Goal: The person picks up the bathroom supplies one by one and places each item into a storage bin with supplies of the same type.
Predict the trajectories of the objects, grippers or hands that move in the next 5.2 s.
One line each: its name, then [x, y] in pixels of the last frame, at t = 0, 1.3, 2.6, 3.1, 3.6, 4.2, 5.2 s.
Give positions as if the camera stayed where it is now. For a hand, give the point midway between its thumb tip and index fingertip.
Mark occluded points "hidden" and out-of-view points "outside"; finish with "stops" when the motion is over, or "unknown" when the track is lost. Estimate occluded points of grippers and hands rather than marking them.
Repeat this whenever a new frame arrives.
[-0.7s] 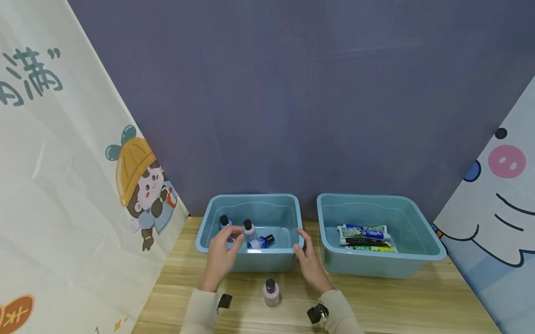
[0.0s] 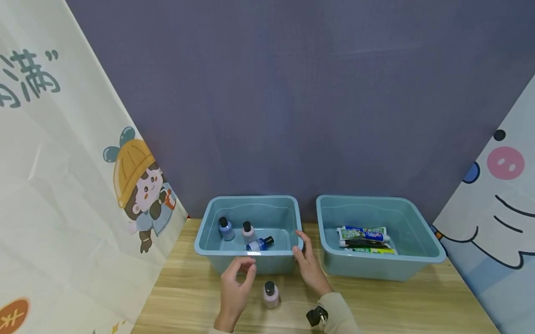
pale pink bottle with black cap: [271, 295] [271, 295] [271, 294] [270, 293] [267, 288] [261, 283] [257, 279]
left hand: [256, 266] [275, 288] [275, 291] [273, 290] [268, 283] [263, 278] [259, 273]

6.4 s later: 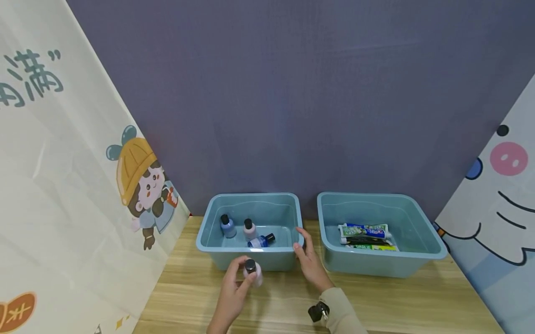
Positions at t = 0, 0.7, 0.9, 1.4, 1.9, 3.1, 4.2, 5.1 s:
pale pink bottle with black cap: [253, 272] [247, 267] [245, 264] [240, 257] [236, 251] [230, 227] [233, 215] [235, 210]
left hand: [255, 268] [249, 261] [247, 258] [241, 251] [236, 245] [232, 222] [235, 208] [238, 203]

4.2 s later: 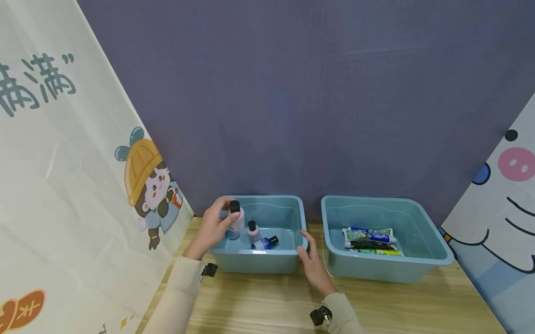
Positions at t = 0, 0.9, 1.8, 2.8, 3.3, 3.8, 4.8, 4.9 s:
pale pink bottle with black cap: [237, 216] [239, 211] [241, 210] [241, 213] [242, 216] [242, 220] [245, 229] [245, 229]

